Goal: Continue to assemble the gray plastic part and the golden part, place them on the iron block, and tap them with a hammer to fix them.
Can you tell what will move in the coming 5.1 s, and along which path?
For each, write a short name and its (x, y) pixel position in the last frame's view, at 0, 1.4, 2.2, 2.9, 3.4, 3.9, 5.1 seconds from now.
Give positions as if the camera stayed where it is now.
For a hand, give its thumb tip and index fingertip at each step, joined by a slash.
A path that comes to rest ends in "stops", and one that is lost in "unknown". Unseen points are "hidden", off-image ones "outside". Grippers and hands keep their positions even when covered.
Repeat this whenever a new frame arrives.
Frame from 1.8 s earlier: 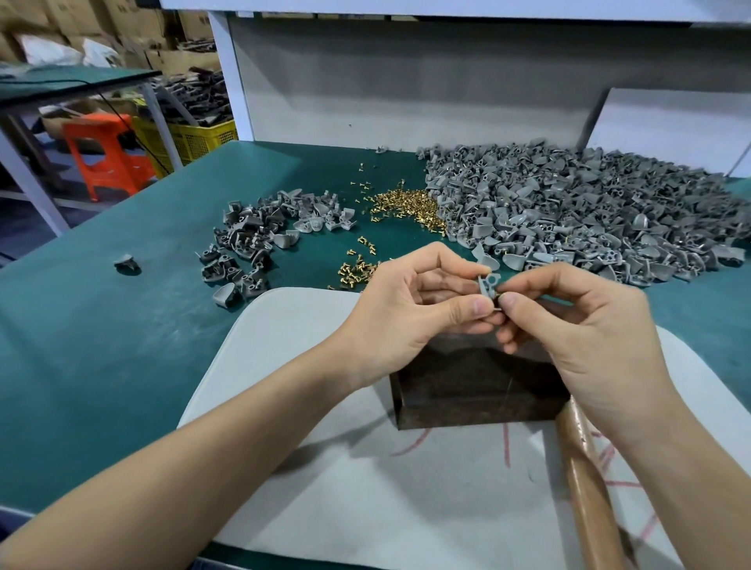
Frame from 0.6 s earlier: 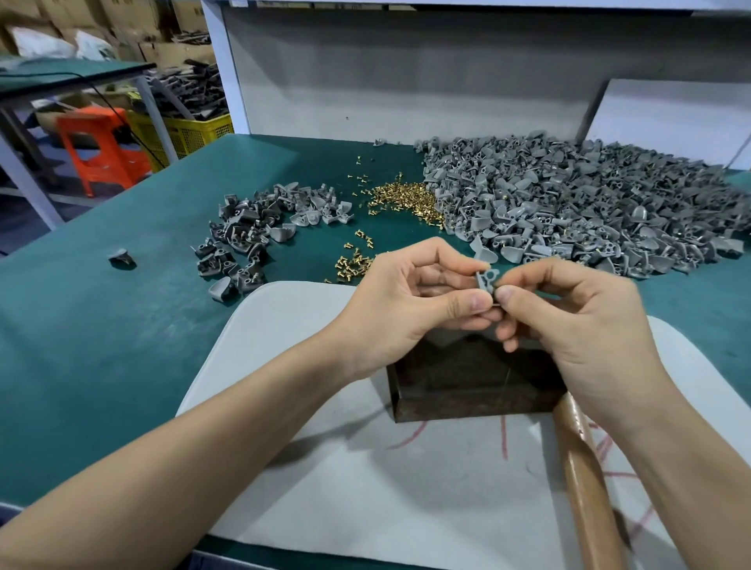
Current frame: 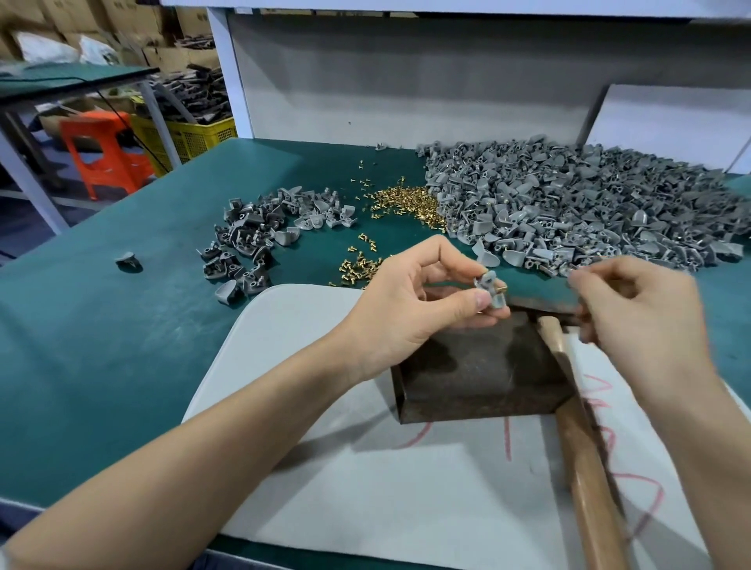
hammer with wooden handle: (582, 458) (664, 458) (685, 472) (671, 395) (622, 399) (624, 457) (610, 467)
gray plastic clip: (490, 289) (480, 329) (485, 327) (483, 322) (481, 320) hidden hidden
small golden pin: (500, 290) (481, 325) (486, 323) (482, 318) (480, 316) hidden hidden
left hand: (481, 301)/(473, 286) (470, 329)/(467, 323) (473, 329)/(467, 325) (470, 317)/(471, 322) (466, 318)/(469, 323) (528, 216)/(528, 231) (288, 232)/(284, 230)
right hand: (573, 271)/(565, 295) (506, 281)/(538, 324) (507, 266)/(521, 282) (567, 235)/(574, 270) (541, 300)/(546, 335) (535, 291)/(550, 316) (528, 299)/(553, 317)

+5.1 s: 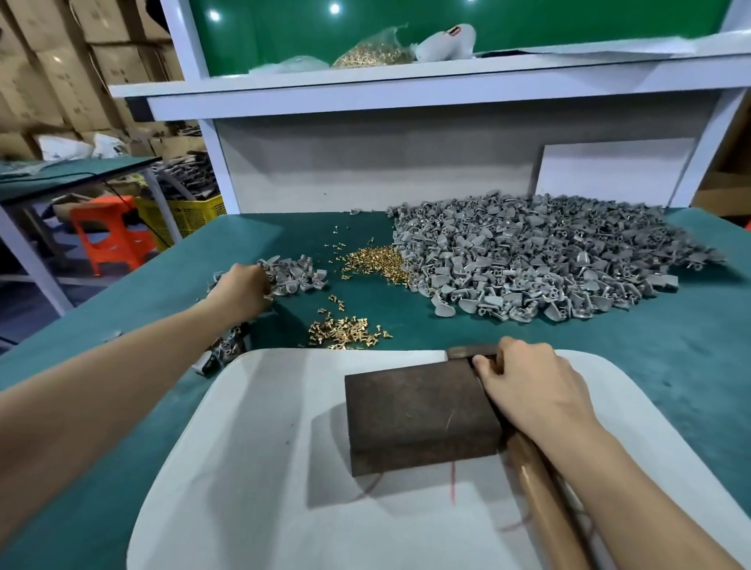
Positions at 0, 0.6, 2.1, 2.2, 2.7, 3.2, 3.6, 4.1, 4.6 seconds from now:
gray plastic clip: hidden hidden (404, 384) (404, 384) (402, 373) (398, 355) (402, 350) (406, 357) (408, 362)
small golden pin: hidden hidden (412, 358) (412, 359) (403, 391) (411, 372) (418, 356) hidden hidden
left hand: (264, 300)/(260, 298) (234, 298)/(240, 303) (410, 357)/(409, 311) (408, 353)/(408, 312) (401, 376)/(414, 366) (410, 372)/(405, 347) (406, 359)/(416, 336) (410, 362)/(426, 335) (409, 370)/(426, 329)
right hand: (476, 346)/(501, 360) (478, 347)/(502, 364) (416, 362)/(416, 352) (413, 362)/(416, 352) (408, 392)/(414, 391) (417, 364)/(420, 364) (419, 356)/(424, 358) (416, 361)/(422, 366) (417, 370)/(423, 374)

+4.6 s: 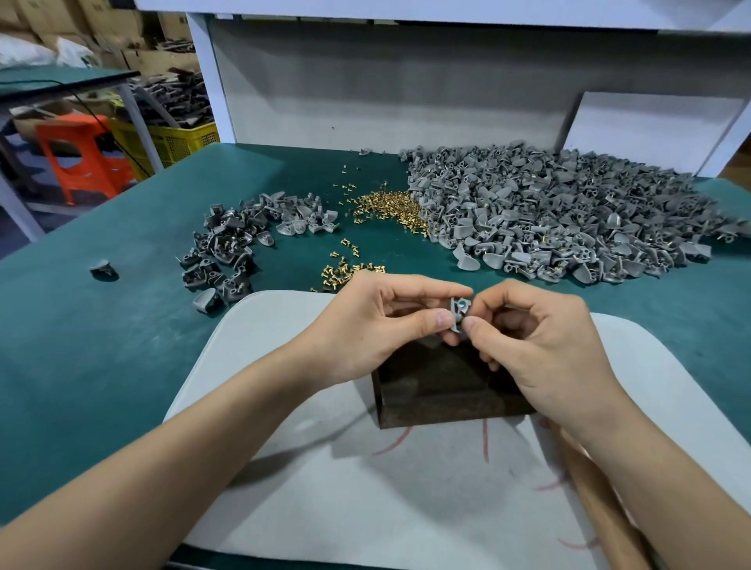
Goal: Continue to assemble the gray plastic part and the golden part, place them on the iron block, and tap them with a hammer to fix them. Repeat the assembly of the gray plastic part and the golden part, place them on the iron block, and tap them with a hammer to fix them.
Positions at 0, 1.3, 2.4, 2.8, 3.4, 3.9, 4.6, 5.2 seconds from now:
hammer with wooden handle: (583, 472) (583, 472) (583, 472) (593, 473) (613, 458) (627, 478) (621, 462) (588, 410)
gray plastic clip: (459, 313) (454, 299) (455, 308) (455, 335) (454, 333) (456, 336) (452, 336) (451, 328)
small golden pin: hidden (466, 304) (464, 299) (460, 331) (456, 329) (458, 332) (458, 331) (453, 324)
left hand: (451, 321)/(472, 278) (450, 314)/(466, 276) (447, 304)/(452, 298) (449, 333)/(454, 328) (449, 330)/(447, 330) (445, 333)/(445, 331) (443, 333)/(446, 331) (450, 329)/(445, 335)
right hand: (456, 322)/(468, 327) (464, 307)/(463, 302) (478, 304)/(484, 283) (529, 336)/(553, 360) (489, 302)/(516, 316) (486, 296)/(490, 286) (494, 295)/(501, 293) (520, 268)/(523, 293)

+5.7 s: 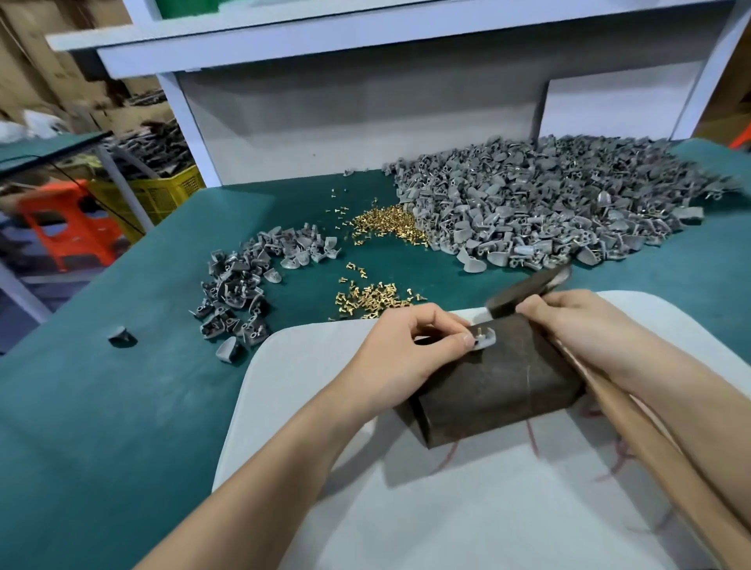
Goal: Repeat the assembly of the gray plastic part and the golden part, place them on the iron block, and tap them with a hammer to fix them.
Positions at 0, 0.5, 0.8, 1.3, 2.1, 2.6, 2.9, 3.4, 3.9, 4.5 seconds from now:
hammer with wooden handle: (618, 409) (640, 433) (651, 431) (650, 432) (617, 457) stops
gray plastic clip: (482, 337) (483, 199) hidden hidden hidden hidden hidden hidden hidden hidden
small golden pin: hidden hidden hidden hidden hidden hidden hidden (491, 296) (479, 299) (473, 303)
left hand: (473, 340)/(473, 345) (483, 196)/(480, 208) (374, 269)/(370, 260) (355, 279)/(354, 280) (289, 254)/(298, 261) (474, 298)/(475, 305) (472, 304)/(476, 309) (471, 305)/(475, 281) (478, 314)/(482, 290) (466, 308)/(467, 299)
right hand: (517, 302)/(523, 332) (524, 301)/(541, 320) (528, 302)/(555, 329) (533, 303)/(546, 326) (524, 285)/(554, 298) (488, 302)/(476, 284) (483, 301)/(482, 299) (488, 299)/(496, 298) (484, 305)/(488, 301) (476, 304)/(475, 300)

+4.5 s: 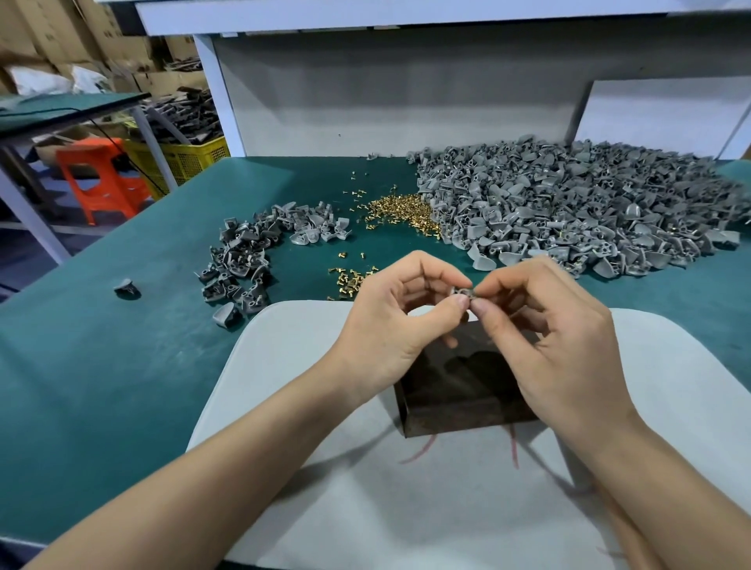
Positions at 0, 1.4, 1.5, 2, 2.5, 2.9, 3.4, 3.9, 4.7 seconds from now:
gray plastic clip: (462, 295) (487, 294) (488, 294) (484, 300) (486, 304) (488, 303) stops
small golden pin: (471, 296) (497, 294) (498, 294) (492, 302) hidden hidden hidden hidden (505, 310)
left hand: (463, 301)/(465, 291) (481, 315)/(490, 275) (481, 314)/(490, 274) (480, 318)/(489, 282) (483, 327)/(490, 293) (486, 326)/(493, 291) stops
right hand: (474, 298)/(473, 294) (495, 294)/(501, 300) (498, 292)/(506, 297) (491, 302)/(496, 308) (488, 306)/(498, 315) (491, 306)/(498, 313) (492, 308)/(500, 315) (492, 307)/(503, 315) (522, 296)/(507, 309)

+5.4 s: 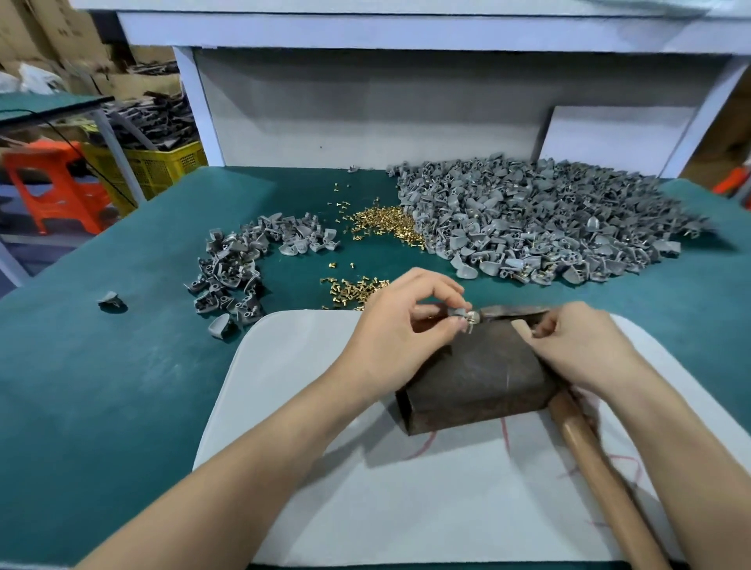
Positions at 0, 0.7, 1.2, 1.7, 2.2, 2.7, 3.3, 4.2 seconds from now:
hammer with wooden handle: (590, 456) (684, 441) (667, 454) (675, 458) (664, 468) (644, 454) (644, 441) (584, 439)
gray plastic clip: (466, 317) (473, 340) (473, 341) (473, 342) (474, 344) (471, 347) (472, 329) (468, 292)
small golden pin: (472, 321) (474, 335) (473, 335) (473, 337) (474, 340) (473, 333) (471, 325) (465, 283)
left hand: (463, 321)/(468, 313) (459, 340)/(459, 337) (457, 341)/(456, 339) (456, 345)/(455, 343) (456, 343)/(453, 343) (458, 346)/(453, 349) (456, 332)/(456, 335) (455, 292)/(454, 303)
right hand: (520, 330)/(544, 355) (523, 319)/(570, 321) (505, 292)/(544, 338) (516, 281)/(548, 329) (511, 276)/(533, 322) (490, 291)/(520, 331) (517, 256)/(529, 296) (516, 295)/(514, 330)

